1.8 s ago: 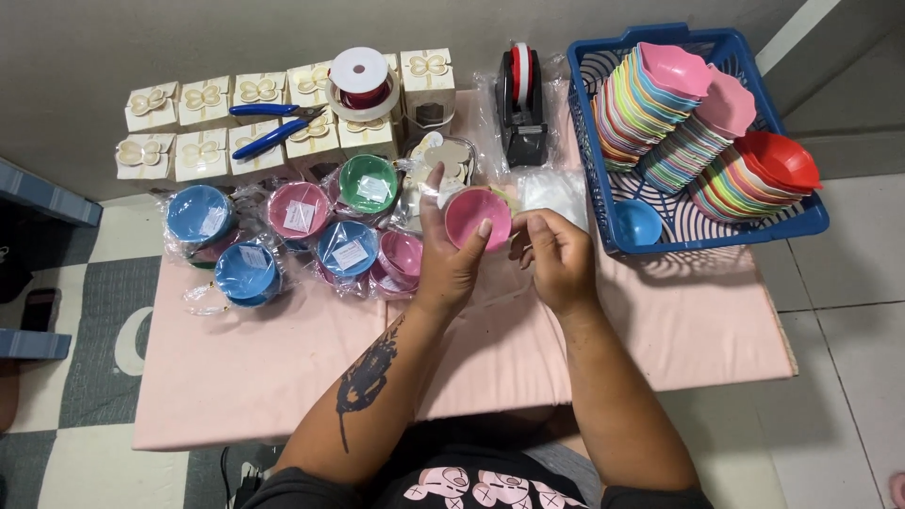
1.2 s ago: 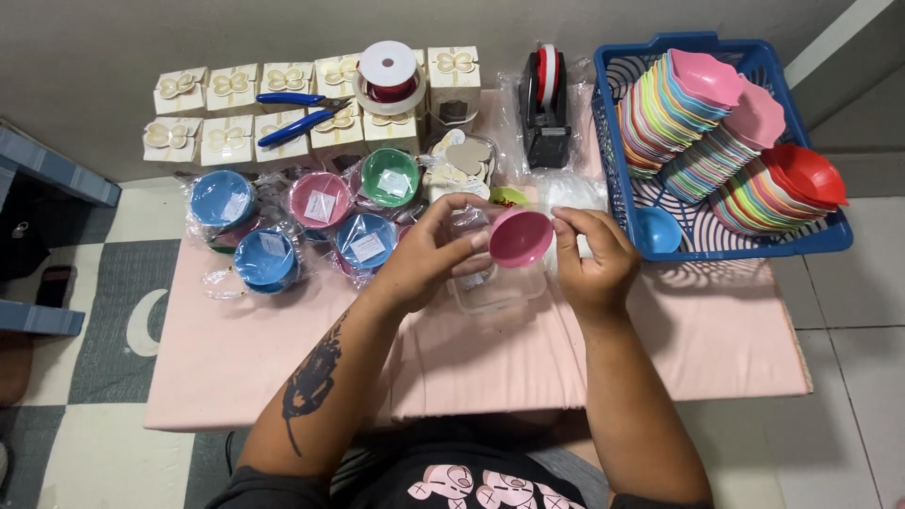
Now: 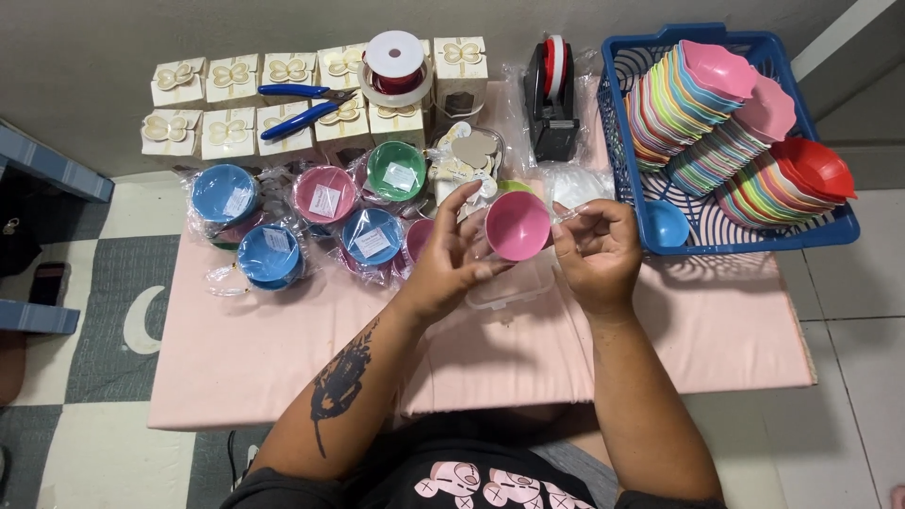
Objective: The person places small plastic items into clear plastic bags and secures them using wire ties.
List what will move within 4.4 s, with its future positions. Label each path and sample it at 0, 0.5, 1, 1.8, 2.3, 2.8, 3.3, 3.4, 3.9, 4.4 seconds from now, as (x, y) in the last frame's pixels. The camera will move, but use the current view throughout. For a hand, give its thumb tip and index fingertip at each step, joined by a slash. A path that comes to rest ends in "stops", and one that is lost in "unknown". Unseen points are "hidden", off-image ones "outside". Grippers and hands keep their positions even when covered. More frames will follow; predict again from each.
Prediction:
small pink plastic bowl: (518, 226) (484, 227) (437, 208) (440, 205) (443, 207) (452, 213) (474, 221) stops
clear plastic bag: (520, 232) (492, 232) (445, 210) (448, 208) (452, 210) (462, 214) (483, 225) stops
small white paper label: hidden hidden hidden hidden (506, 247) (556, 200) (529, 215) (530, 214) (525, 210) (517, 208)
left hand: (491, 276)/(476, 187) (507, 267)/(447, 173) (461, 236)/(369, 173) (463, 233)/(383, 167) (465, 235)/(388, 166) (475, 247)/(396, 167) (500, 259)/(432, 173) stops
right hand: (556, 226)/(585, 214) (543, 240)/(602, 171) (492, 254)/(487, 248) (479, 275)/(486, 269) (503, 253)/(497, 235) (575, 203)/(580, 201) (544, 217)/(554, 205) (545, 214)/(556, 204) (550, 222)/(544, 207) (551, 237)/(541, 208)

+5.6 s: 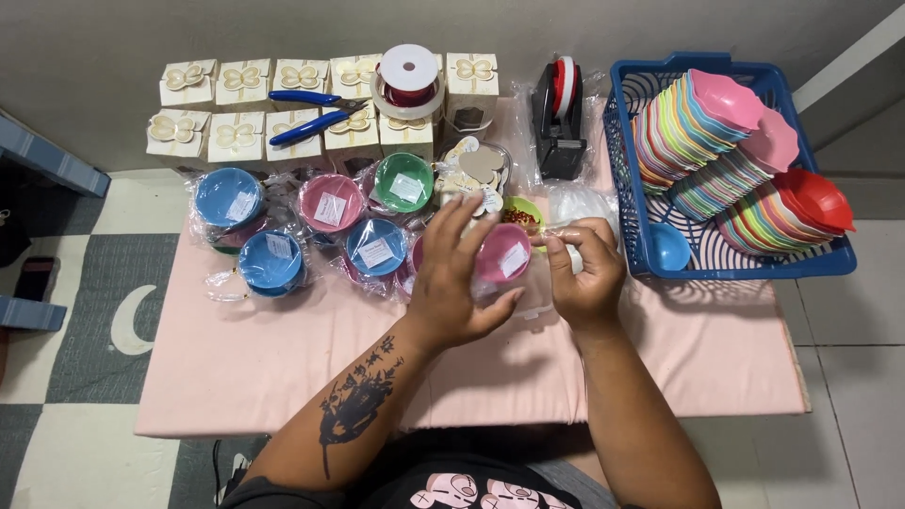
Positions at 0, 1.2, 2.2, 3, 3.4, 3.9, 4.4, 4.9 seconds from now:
small pink plastic bowl: (501, 253) (464, 245) (472, 249) (461, 246) (467, 246) (478, 259) (488, 266) (486, 278)
clear plastic bag: (509, 256) (474, 236) (482, 242) (469, 238) (473, 240) (495, 247) (501, 258) (496, 273)
left hand: (523, 291)/(496, 214) (437, 235)/(471, 207) (464, 236)/(498, 225) (440, 238)/(471, 212) (464, 240)/(483, 211) (501, 260)/(503, 228) (515, 275)/(518, 240) (509, 283)/(512, 263)
right hand: (551, 237)/(548, 244) (487, 302)/(479, 259) (540, 266)/(550, 250) (490, 286)/(481, 260) (490, 281)/(489, 247) (511, 266)/(535, 221) (519, 259)/(536, 219) (517, 275)/(557, 204)

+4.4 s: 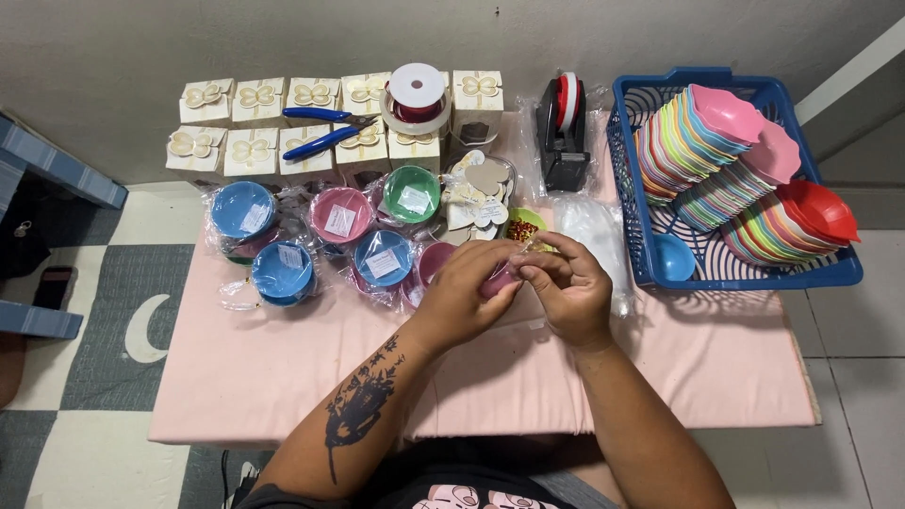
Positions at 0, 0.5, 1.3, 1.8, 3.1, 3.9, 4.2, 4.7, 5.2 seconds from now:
small pink plastic bowl: (493, 277) (492, 288) (478, 273) (487, 284) (484, 285) (490, 293) (494, 294) (492, 294) (500, 301)
clear plastic bag: (506, 269) (501, 284) (491, 264) (499, 277) (495, 279) (497, 290) (499, 292) stops
left hand: (519, 285)/(522, 251) (513, 294)/(517, 273) (500, 267)/(512, 252) (511, 279)/(521, 266) (505, 282)/(510, 275) (514, 295)/(516, 289) (517, 301)/(518, 286) (520, 303)/(525, 292) (513, 287)/(531, 291)
right hand: (523, 270)/(540, 230) (521, 285)/(560, 215) (558, 254)/(573, 222) (524, 265)/(526, 263) (517, 284)/(522, 260) (516, 282)/(526, 287) (519, 280)/(520, 264) (519, 280)/(512, 288) (524, 279)/(521, 284)

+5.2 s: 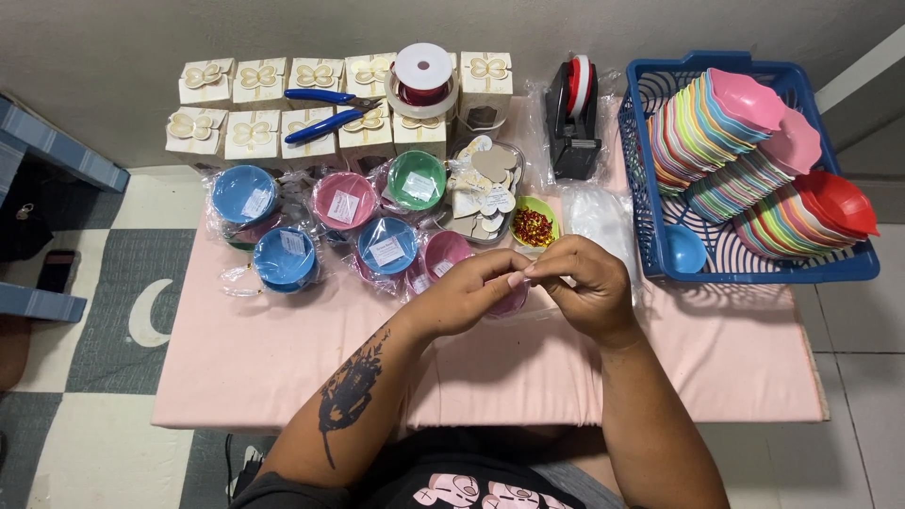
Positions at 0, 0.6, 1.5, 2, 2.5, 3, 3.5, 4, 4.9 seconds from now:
small pink plastic bowl: (505, 291) (496, 282) (500, 278) (495, 277) (498, 273) (499, 265) (491, 266) (504, 267) (500, 263)
clear plastic bag: (508, 288) (504, 280) (508, 275) (503, 275) (506, 270) stops
left hand: (518, 276)/(537, 281) (520, 286)/(523, 281) (522, 273)/(523, 254) (513, 265)/(511, 259) (523, 285)/(524, 243) (521, 276)/(515, 237) (522, 258)/(512, 243) (517, 274)/(517, 242) (520, 270)/(520, 245)
right hand: (530, 269)/(527, 274) (527, 272)/(526, 275) (525, 265)/(531, 263) (520, 271)/(519, 255) (529, 262)/(524, 259) (525, 265)/(521, 266) (527, 260)/(527, 256) (534, 264)/(534, 266) (527, 261)/(525, 254)

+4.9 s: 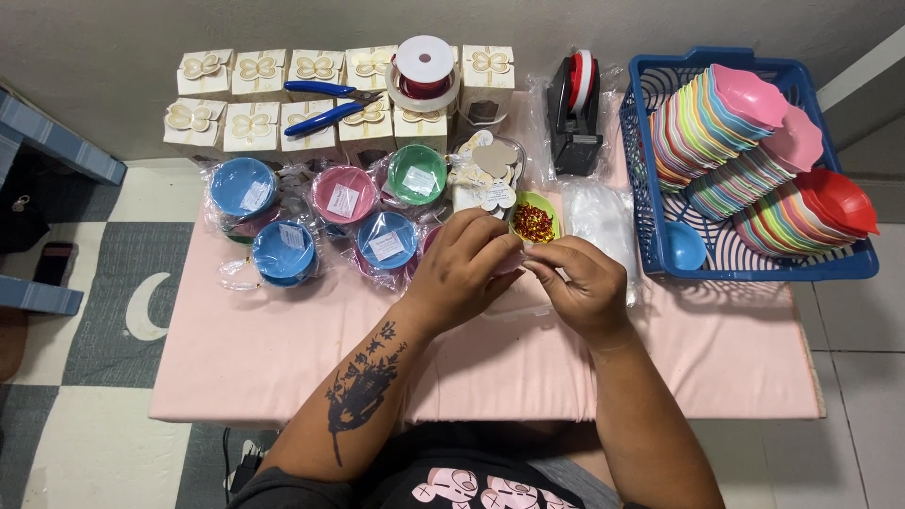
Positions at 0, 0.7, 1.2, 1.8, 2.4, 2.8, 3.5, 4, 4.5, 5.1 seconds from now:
small pink plastic bowl: (501, 259) (511, 235) (498, 268) (503, 296) (505, 309) (496, 316) (494, 307) (495, 297) (492, 287) (492, 279)
clear plastic bag: (509, 259) (515, 240) (505, 267) (507, 293) (508, 309) (499, 316) (496, 310) (498, 295) (496, 287) (494, 282)
small white paper label: hidden hidden hidden hidden hidden hidden (490, 318) (482, 311) (486, 299) (486, 291)
left hand: (520, 265)/(521, 240) (533, 269)/(519, 258) (525, 284)/(524, 237) (525, 283)/(523, 270) (530, 285)/(531, 291) (525, 285)/(524, 299) (526, 293)/(524, 285) (521, 277)/(523, 273) (512, 255)/(517, 256) (505, 245)/(510, 251)
right hand: (528, 256)/(526, 249) (537, 248)/(536, 246) (529, 260)/(526, 262) (529, 266)/(526, 266) (541, 252)/(530, 232) (563, 255)/(573, 225) (533, 272)/(529, 272) (531, 258)/(531, 256) (524, 226)/(524, 225) (558, 214)/(551, 210)

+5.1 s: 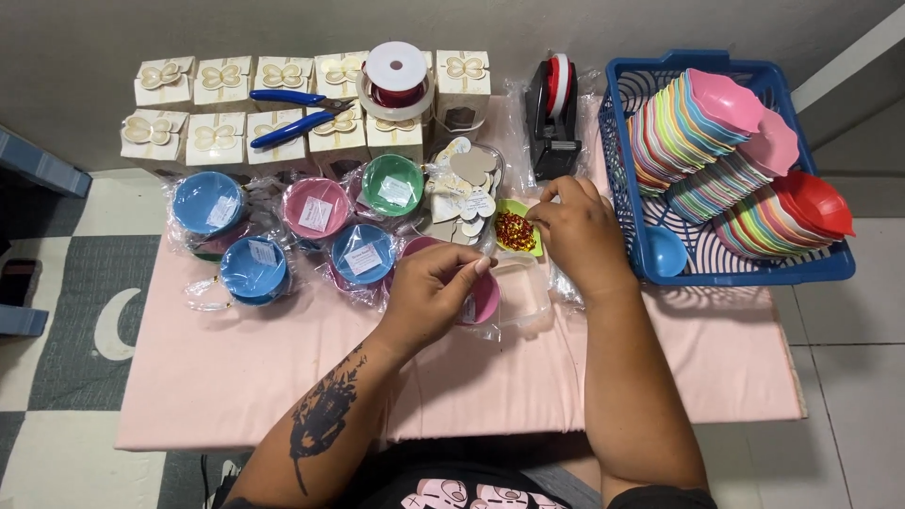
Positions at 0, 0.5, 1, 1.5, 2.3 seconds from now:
right hand: (540, 222)/(532, 219) (532, 232)/(530, 226) (524, 231)/(524, 225) (520, 233)/(521, 228) (526, 220)/(529, 207)

